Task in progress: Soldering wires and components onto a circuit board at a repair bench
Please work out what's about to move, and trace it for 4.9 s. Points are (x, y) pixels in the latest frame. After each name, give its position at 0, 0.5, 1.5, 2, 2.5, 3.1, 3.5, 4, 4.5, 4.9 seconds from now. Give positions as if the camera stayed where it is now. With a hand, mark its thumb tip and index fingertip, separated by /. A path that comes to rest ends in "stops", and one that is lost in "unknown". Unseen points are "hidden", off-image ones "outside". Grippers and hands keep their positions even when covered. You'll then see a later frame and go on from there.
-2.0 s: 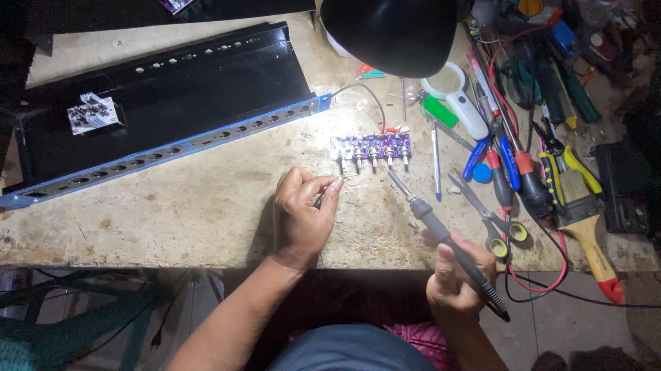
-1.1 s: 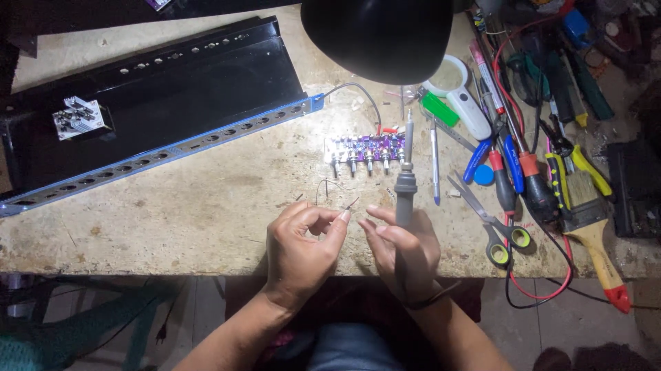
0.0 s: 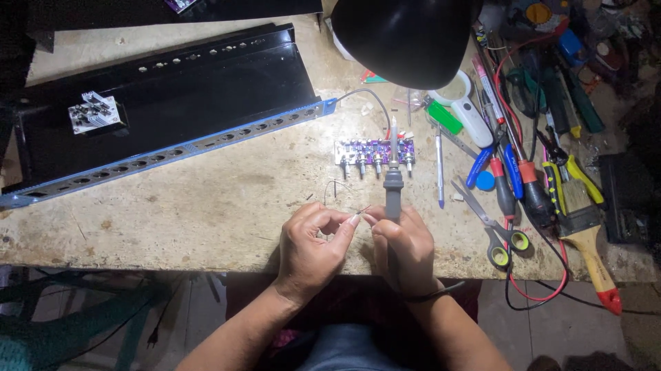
grey soldering iron: (393, 201) (432, 205) (420, 243) (418, 242) (417, 242) (420, 246) stops
thin black cable: (339, 227) (330, 216) (334, 205) stops
left hand: (354, 218)/(351, 219) (346, 207)/(341, 208) (346, 195)/(344, 202) stops
right hand: (369, 224)/(371, 232) (416, 223)/(420, 210) (422, 252)/(425, 233) (418, 250)/(420, 233) (419, 250)/(420, 232) (418, 257)/(424, 237) (414, 256)/(423, 239) stops

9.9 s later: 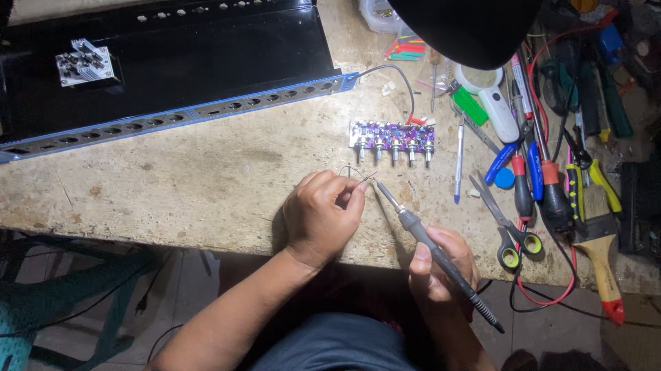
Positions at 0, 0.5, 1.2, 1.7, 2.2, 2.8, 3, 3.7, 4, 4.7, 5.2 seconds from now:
grey soldering iron: (430, 243) (429, 243) (502, 269) outside outside hidden hidden hidden hidden hidden hidden
thin black cable: (347, 196) (345, 197) (348, 190) (335, 246) (315, 222) (322, 192) (337, 184) (339, 179) (348, 178) stops
left hand: (362, 185)/(356, 194) (359, 183)/(355, 194) (364, 185)/(359, 187) (347, 175)/(341, 178) (315, 171)/(311, 170) (351, 111)/(346, 103) (370, 110)/(370, 105) (380, 102)/(374, 92) (392, 95)/(387, 96) (398, 88)/(390, 91) (399, 91)/(395, 93)
right hand: (421, 250)/(430, 234) (421, 247)/(430, 234) (498, 272)/(504, 255) outside outside (373, 197)/(374, 192) (329, 178)/(335, 178) (327, 181)/(339, 183) (425, 86)/(441, 67) (417, 94)/(445, 68) (419, 97)/(444, 72)

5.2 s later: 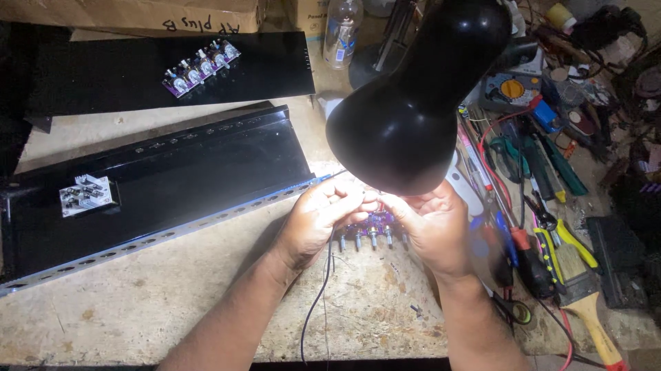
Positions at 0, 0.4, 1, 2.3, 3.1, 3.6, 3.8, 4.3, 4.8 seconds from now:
thin black cable: (328, 272) (329, 274) (329, 276) (334, 285) (335, 289) (331, 286) stops
green lighter: (439, 190) (439, 190) (439, 190) (439, 190) (429, 179) (440, 166) (429, 193) (386, 213) (387, 219)
left hand: (363, 193)/(361, 193) (366, 196)/(365, 196) (369, 200)/(366, 199) (368, 204)/(383, 188) (365, 203)/(377, 188) (368, 203)/(368, 189) (367, 203)/(365, 185) (361, 197)/(358, 181) (372, 205)/(370, 192)
right hand: (382, 197)/(400, 175) (382, 200)/(395, 178) (378, 206)/(391, 188) (374, 220)/(374, 198) (429, 188)/(429, 180) (437, 175)/(443, 151) (439, 176)/(418, 171) (391, 189)/(369, 191) (389, 198)/(379, 226)

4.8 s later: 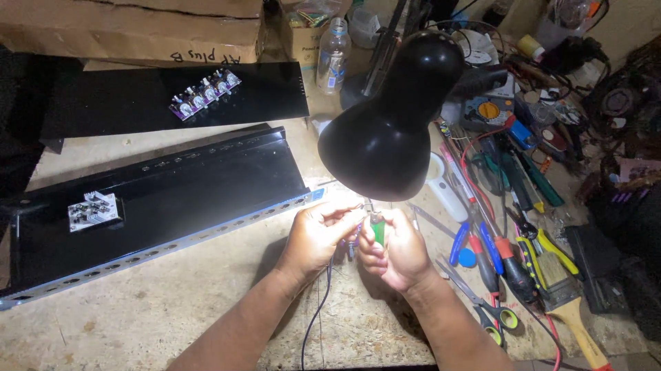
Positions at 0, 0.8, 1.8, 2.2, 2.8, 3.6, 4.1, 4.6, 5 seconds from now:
thin black cable: (326, 291) (328, 292) (328, 292) (326, 293) (320, 297) (328, 297) (327, 294) (324, 285) (318, 280)
green lighter: (377, 229) (377, 229) (389, 221) (457, 190) (442, 210) stops
left hand: (363, 216)/(361, 204) (364, 219)/(362, 206) (359, 220)/(359, 206) (368, 219)/(364, 204) (374, 223)/(374, 214) (374, 219)/(374, 215) (370, 215)/(372, 212) (355, 200)/(354, 197) (343, 199)/(339, 189)
right hand: (379, 210)/(370, 236) (381, 211)/(372, 237) (393, 204)/(379, 228) (440, 182)/(448, 170) (387, 212)/(376, 217) (385, 203)/(376, 210) (388, 206)/(382, 208) (399, 201)/(394, 200) (392, 207)/(387, 198)

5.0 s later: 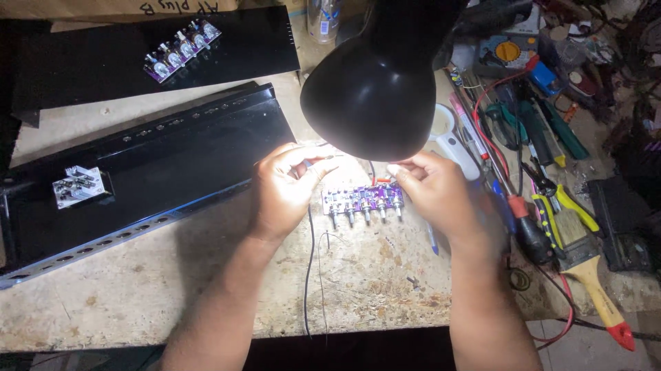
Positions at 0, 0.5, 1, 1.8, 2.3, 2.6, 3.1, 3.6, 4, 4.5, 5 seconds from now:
thin black cable: (312, 253) (312, 255) (313, 260) (308, 257) (302, 260) (303, 259) (306, 259) (305, 279) (313, 264) (313, 269) (322, 275)
yellow-handled wire strippers: (556, 200) (556, 200) (556, 200) (556, 200) (556, 200) (556, 200) (556, 200) (552, 202) (550, 193) (584, 197) (511, 248)
left hand: (336, 164)/(330, 153) (343, 167)/(334, 160) (359, 178)/(356, 172) (340, 170)/(336, 165) (343, 174)/(341, 165) (350, 175)/(348, 167) (325, 165)/(335, 154) (360, 181)/(363, 169) (359, 182)/(360, 172) (354, 185)/(353, 178) (374, 203)/(371, 196)
right hand: (393, 170)/(387, 160) (396, 169)/(390, 158) (371, 174)/(363, 161) (430, 146)/(430, 134) (360, 176)/(357, 162) (365, 173)/(358, 161) (431, 153)/(429, 142) (557, 212)/(565, 207) (537, 205)/(552, 206) (602, 200)/(614, 200) (542, 253)/(505, 209)

